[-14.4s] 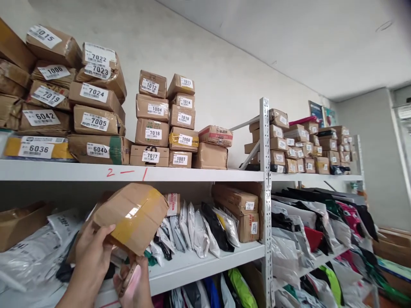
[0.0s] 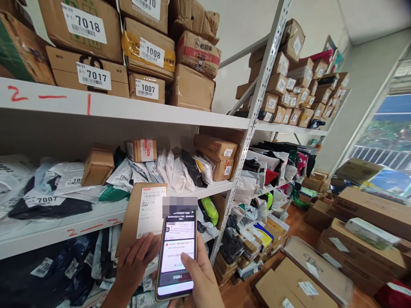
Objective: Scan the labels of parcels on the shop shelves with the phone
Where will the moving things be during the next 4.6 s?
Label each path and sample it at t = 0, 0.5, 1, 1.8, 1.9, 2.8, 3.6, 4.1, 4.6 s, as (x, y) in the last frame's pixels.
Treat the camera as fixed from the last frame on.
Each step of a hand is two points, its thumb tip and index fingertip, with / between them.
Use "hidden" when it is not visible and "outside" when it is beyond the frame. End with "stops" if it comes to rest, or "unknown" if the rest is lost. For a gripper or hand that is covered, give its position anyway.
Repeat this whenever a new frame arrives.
right hand: (184, 252)/(188, 227) (184, 247)/(196, 229) (184, 245)/(196, 228) (183, 246)/(192, 222) stops

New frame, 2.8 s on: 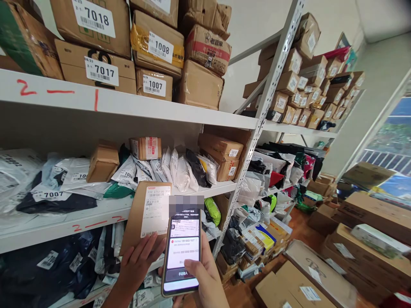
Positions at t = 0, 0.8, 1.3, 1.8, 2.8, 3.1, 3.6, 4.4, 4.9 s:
right hand: (184, 257)/(194, 225) (190, 256)/(197, 227) (191, 253)/(198, 226) (191, 252)/(197, 225) (187, 248)/(197, 225) (186, 257)/(196, 224) (183, 275)/(192, 224) (182, 270)/(192, 223) (186, 268)/(199, 228)

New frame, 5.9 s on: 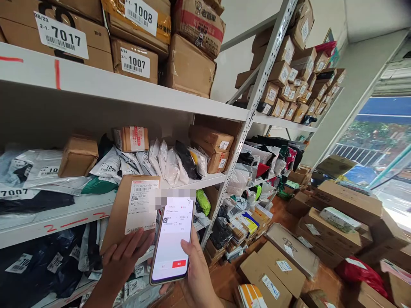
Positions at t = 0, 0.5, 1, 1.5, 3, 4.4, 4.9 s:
smartphone: (172, 240) (173, 242) (172, 242) (170, 234) (169, 242) (165, 252) (164, 254)
right hand: (181, 239)/(185, 216) (187, 229)/(167, 231) (184, 226)/(160, 229) (173, 237)/(179, 217) (172, 251)/(175, 222) (158, 260)/(169, 228) (176, 256)/(170, 230)

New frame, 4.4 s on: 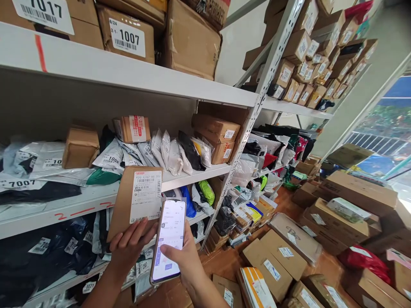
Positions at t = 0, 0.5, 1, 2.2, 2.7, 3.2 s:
flat cardboard box with white shipping label: (137, 204) (137, 205) (137, 205) hidden hidden (218, 175)
smartphone: (169, 240) (168, 243) (170, 241) hidden (232, 206) (249, 213)
right hand: (162, 248)/(172, 218) (180, 245)/(174, 220) (176, 273)/(175, 219) unknown

